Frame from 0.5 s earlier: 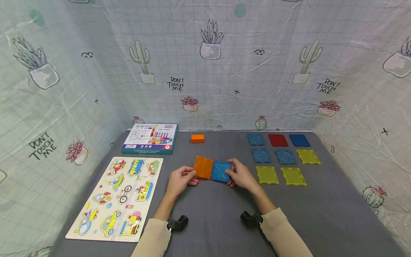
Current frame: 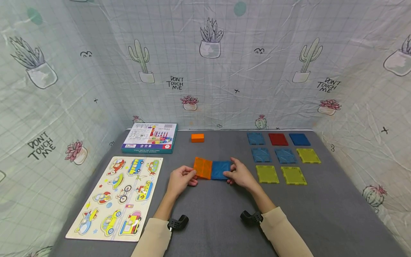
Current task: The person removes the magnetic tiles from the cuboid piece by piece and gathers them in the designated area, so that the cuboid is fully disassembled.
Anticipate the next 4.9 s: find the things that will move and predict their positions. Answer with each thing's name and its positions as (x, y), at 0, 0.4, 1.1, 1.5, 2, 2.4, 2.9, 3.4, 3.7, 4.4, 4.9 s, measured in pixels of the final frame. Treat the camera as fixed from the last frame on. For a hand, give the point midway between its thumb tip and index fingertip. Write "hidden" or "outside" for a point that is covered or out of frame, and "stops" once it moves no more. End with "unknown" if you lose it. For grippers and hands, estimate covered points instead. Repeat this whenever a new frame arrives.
orange square magnetic tile: (203, 168) (203, 166) (204, 167) (204, 166) (204, 167) (204, 167) (204, 168) (204, 167) (206, 168) (233, 182) (257, 196)
blue square magnetic tile: (221, 170) (222, 168) (227, 164) (235, 160) (258, 154) (280, 154) (306, 161) (316, 170) (320, 173) stops
left hand: (195, 172) (195, 173) (194, 172) (195, 171) (195, 171) (195, 171) (194, 172) (195, 171) (197, 173) (225, 187) (250, 202)
right hand: (226, 166) (227, 168) (231, 165) (241, 158) (266, 153) (289, 154) (314, 161) (326, 171) (330, 174) stops

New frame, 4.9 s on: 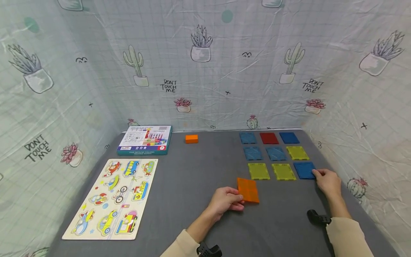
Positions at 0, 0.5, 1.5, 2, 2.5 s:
orange square magnetic tile: (248, 191) (260, 195) (263, 193) stops
left hand: (242, 197) (255, 202) (257, 202) (251, 199) (230, 179)
right hand: (317, 172) (315, 173) (315, 173) (316, 170) (307, 156)

